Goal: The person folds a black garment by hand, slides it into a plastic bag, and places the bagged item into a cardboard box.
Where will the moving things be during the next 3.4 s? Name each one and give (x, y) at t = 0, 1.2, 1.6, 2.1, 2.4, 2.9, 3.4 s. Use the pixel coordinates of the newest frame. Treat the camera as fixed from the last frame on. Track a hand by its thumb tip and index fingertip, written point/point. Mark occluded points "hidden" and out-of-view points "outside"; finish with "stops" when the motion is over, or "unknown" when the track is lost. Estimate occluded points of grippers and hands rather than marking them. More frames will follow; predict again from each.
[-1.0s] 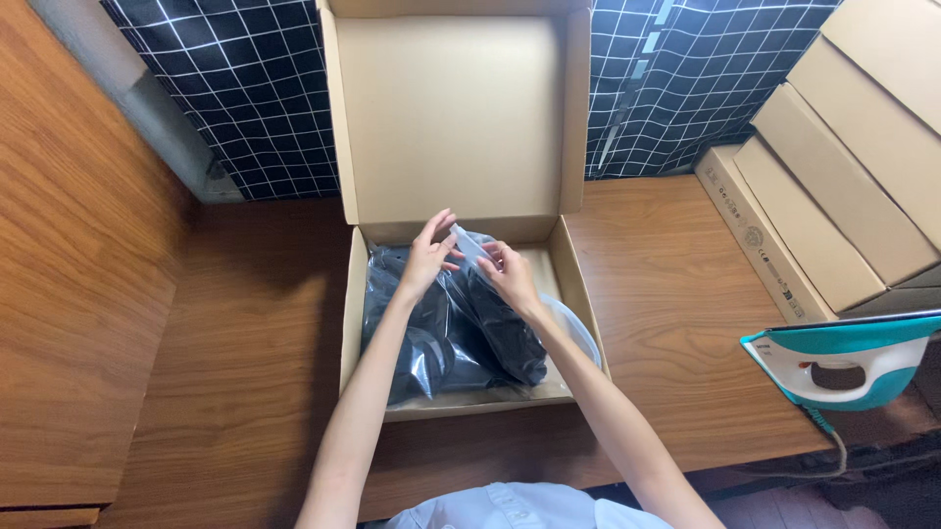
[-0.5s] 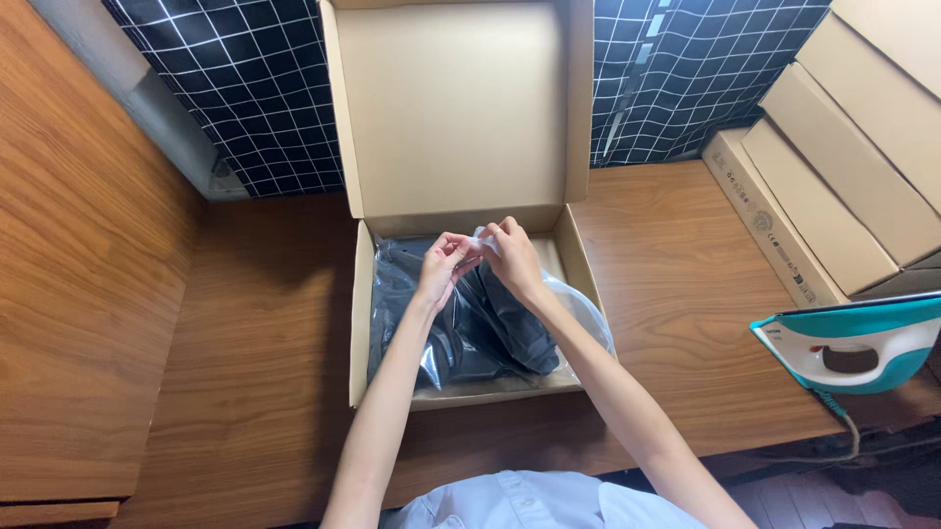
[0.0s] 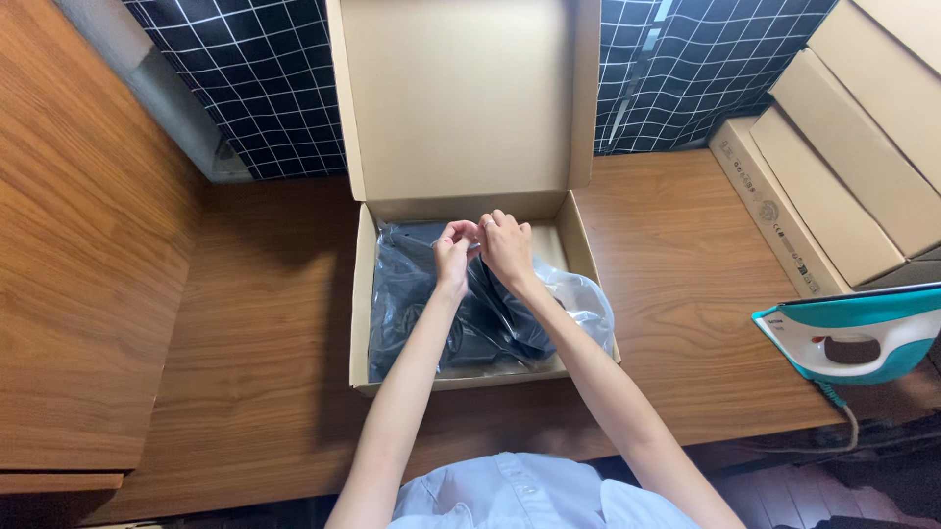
translucent plastic zip bag: (532, 298) (544, 297) (549, 300) (555, 299) (540, 300) (531, 307) (531, 300)
folded black garment: (510, 312) (520, 308) (522, 314) (535, 320) (537, 303) (531, 307) (522, 299)
left hand: (473, 227)/(475, 227) (524, 228)/(507, 239) (528, 242)/(531, 253) (538, 246)/(542, 265) (527, 274)/(505, 276) (500, 283)/(494, 293) (492, 271)/(499, 273)
right hand: (478, 230)/(485, 233) (546, 283)/(544, 296) (559, 283)/(559, 288) (567, 305)/(572, 307) (560, 274)/(560, 264) (509, 290)/(563, 276) (493, 291)/(514, 286)

